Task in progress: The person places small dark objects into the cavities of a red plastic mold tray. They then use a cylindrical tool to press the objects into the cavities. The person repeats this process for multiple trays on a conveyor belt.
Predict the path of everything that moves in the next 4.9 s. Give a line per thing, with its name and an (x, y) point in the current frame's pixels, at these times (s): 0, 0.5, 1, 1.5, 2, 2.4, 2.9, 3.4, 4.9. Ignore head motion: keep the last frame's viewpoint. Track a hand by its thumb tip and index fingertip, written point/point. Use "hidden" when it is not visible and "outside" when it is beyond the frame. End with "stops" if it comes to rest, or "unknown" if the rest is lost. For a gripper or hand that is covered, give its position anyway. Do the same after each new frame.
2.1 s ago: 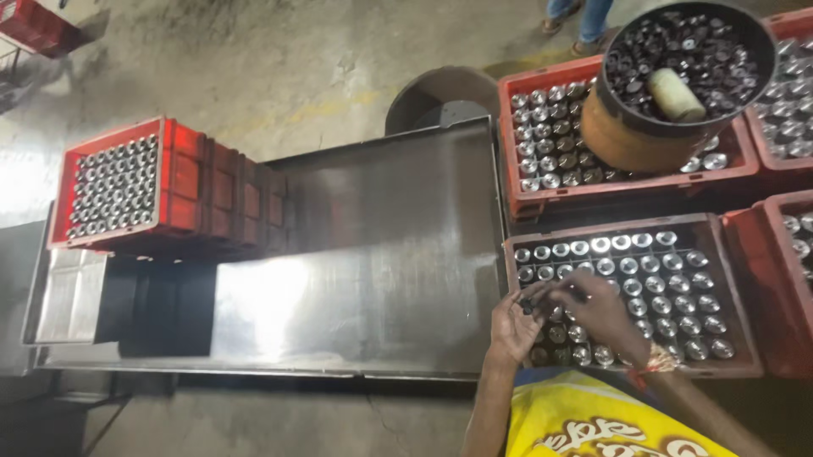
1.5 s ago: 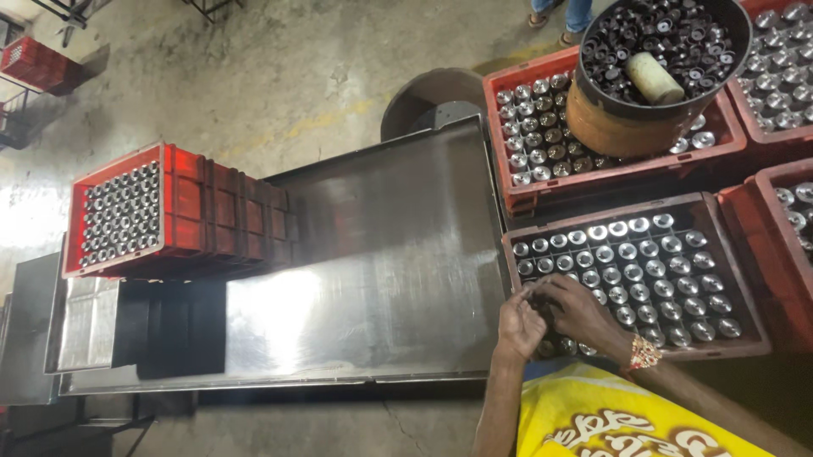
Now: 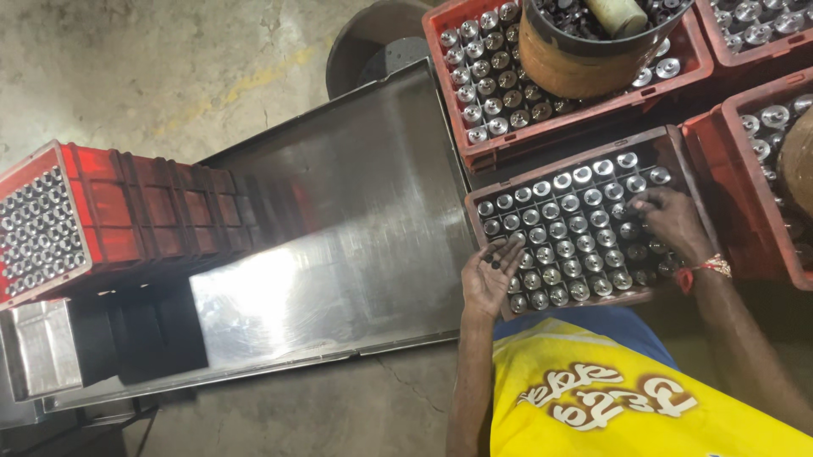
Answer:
handful of small black caps: (492, 260) (492, 260) (500, 261) (509, 262) (501, 261) (494, 258) hidden hidden hidden
left hand: (484, 249)/(501, 243) (482, 249)/(500, 244) (489, 241)/(503, 232) (495, 249)/(512, 242) (488, 250)/(498, 247) (483, 248)/(495, 245) (503, 248)/(520, 240) (502, 249)/(526, 242) (486, 251)/(498, 248)
right hand: (632, 201)/(627, 200) (618, 196)/(626, 192) (509, 260)/(504, 243) (533, 270)/(536, 258) (630, 204)/(640, 200) (634, 212)/(632, 203) (521, 278)/(512, 259) (660, 202)/(670, 196) (652, 242)/(666, 189)

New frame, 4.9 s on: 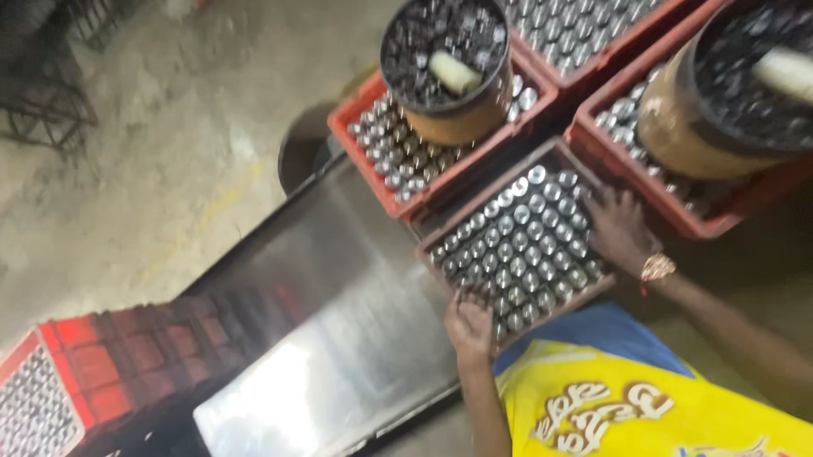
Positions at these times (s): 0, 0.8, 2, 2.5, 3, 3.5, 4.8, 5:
left hand: (457, 291)/(466, 284) (453, 288)/(463, 282) (448, 287)/(457, 280) (448, 281)/(458, 275) (444, 290)/(452, 283) (448, 282)/(457, 277) (452, 281)/(459, 276) (467, 265)/(481, 259)
right hand: (592, 234)/(581, 187) (584, 220)/(586, 205) (622, 165)/(612, 152) (685, 82)/(701, 53) (687, 71)/(703, 57) (675, 74)/(702, 47) (728, 22)/(719, 55) (763, 31)/(730, 61)

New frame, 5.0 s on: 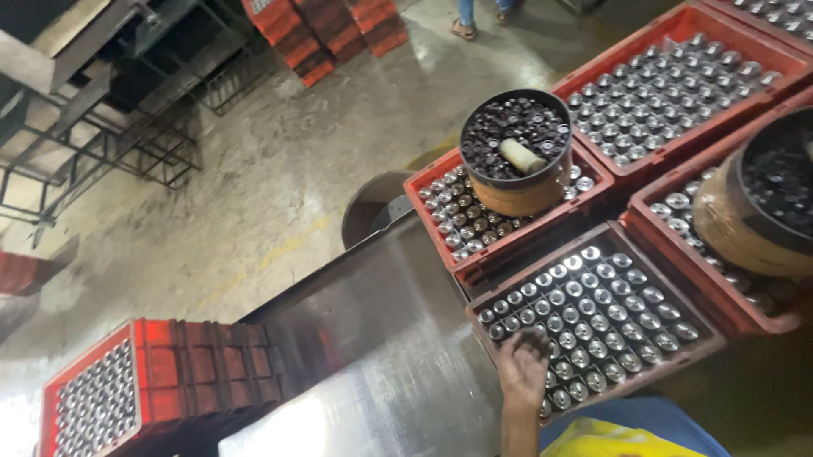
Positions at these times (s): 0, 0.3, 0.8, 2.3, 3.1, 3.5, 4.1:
handful of small black caps: hidden (580, 312) hidden (512, 370) (511, 357) (509, 334) (513, 340)
left hand: (516, 334)/(530, 330) (550, 302)/(571, 292) (529, 323)/(552, 309) (494, 356)/(505, 345) (491, 344)/(499, 333) (493, 327)/(503, 316) (491, 331)/(503, 322)
right hand: outside/(783, 174) (589, 273)/(576, 289) (527, 338)/(528, 331) (654, 307)/(645, 292) (605, 298)/(603, 286) (523, 362)/(524, 351) (533, 370)/(530, 356)

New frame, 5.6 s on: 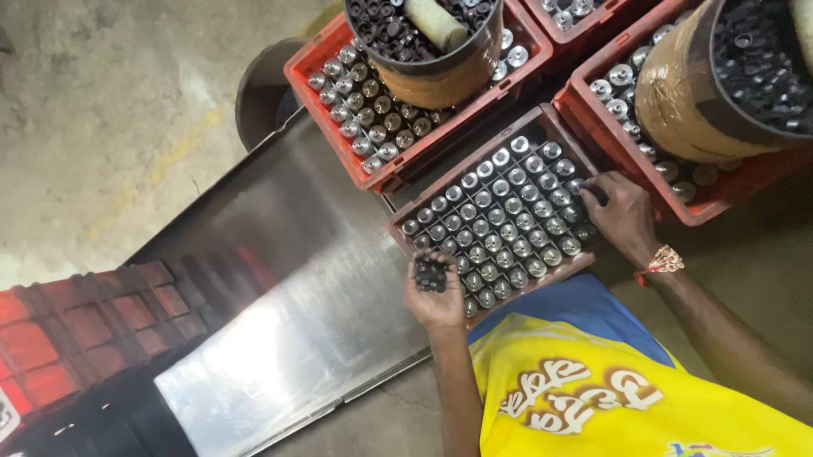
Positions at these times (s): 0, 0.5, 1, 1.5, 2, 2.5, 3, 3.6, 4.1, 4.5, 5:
handful of small black caps: (431, 273) (433, 255) (435, 246) (442, 246) (455, 268) (446, 268) (440, 274) (450, 270) (470, 269) stops
left hand: (409, 265)/(417, 254) (414, 248)/(421, 239) (416, 231)/(423, 222) (422, 243)/(427, 223) (432, 261)/(445, 248) (426, 262)/(434, 249) (419, 270)/(429, 257) (431, 262)/(443, 247) (449, 257)/(461, 238) stops
right hand: (582, 191)/(589, 183) (558, 199)/(561, 188) (557, 199)/(549, 179) (452, 273)/(444, 260) (470, 295)/(465, 276) (512, 252)/(511, 240) (551, 212)/(554, 204) (534, 210)/(533, 198) (477, 260)/(465, 251) (543, 228)/(547, 216) (535, 224)/(538, 213)

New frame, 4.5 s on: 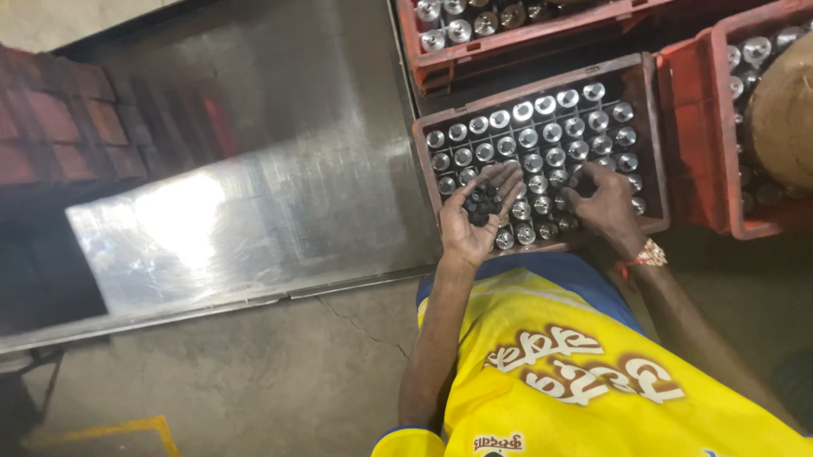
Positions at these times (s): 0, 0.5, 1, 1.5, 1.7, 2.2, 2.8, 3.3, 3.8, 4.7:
handful of small black caps: (481, 203) (477, 203) (475, 203) (477, 209) (478, 212) (468, 211) (470, 207) (463, 211) (460, 211) (449, 206)
left hand: (471, 182)/(498, 168) (466, 184)/(493, 170) (464, 184)/(490, 171) (466, 189)/(492, 174) (467, 192)/(493, 179) (457, 192)/(481, 180) (457, 188)/(483, 170) (451, 194)/(472, 180) (445, 194)/(469, 181) (435, 193)/(456, 180)
right hand: (567, 189)/(577, 178) (561, 182)/(570, 172) (561, 165)/(551, 165) (497, 222)/(497, 207) (503, 220)/(508, 204) (537, 198)/(540, 190) (514, 203)/(514, 191) (521, 187)/(528, 178) (523, 193)/(520, 186) (506, 189)/(508, 185)

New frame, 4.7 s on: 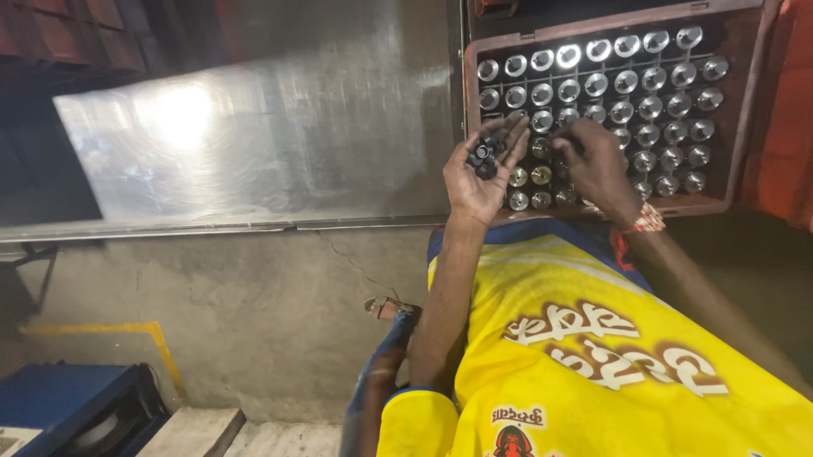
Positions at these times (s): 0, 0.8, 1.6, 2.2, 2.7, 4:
handful of small black caps: (486, 154) (486, 154) (476, 154) (467, 152) (476, 161) (468, 153)
left hand: (474, 137)/(501, 125) (472, 133)/(504, 110) (464, 132)/(494, 117) (455, 130)/(484, 116) (463, 137)/(479, 126) (450, 140)/(472, 121)
right hand: (553, 144)/(557, 139) (518, 150)/(525, 133) (529, 156)/(526, 144) (516, 163)/(509, 134) (498, 150)/(485, 145) (498, 143)/(495, 131)

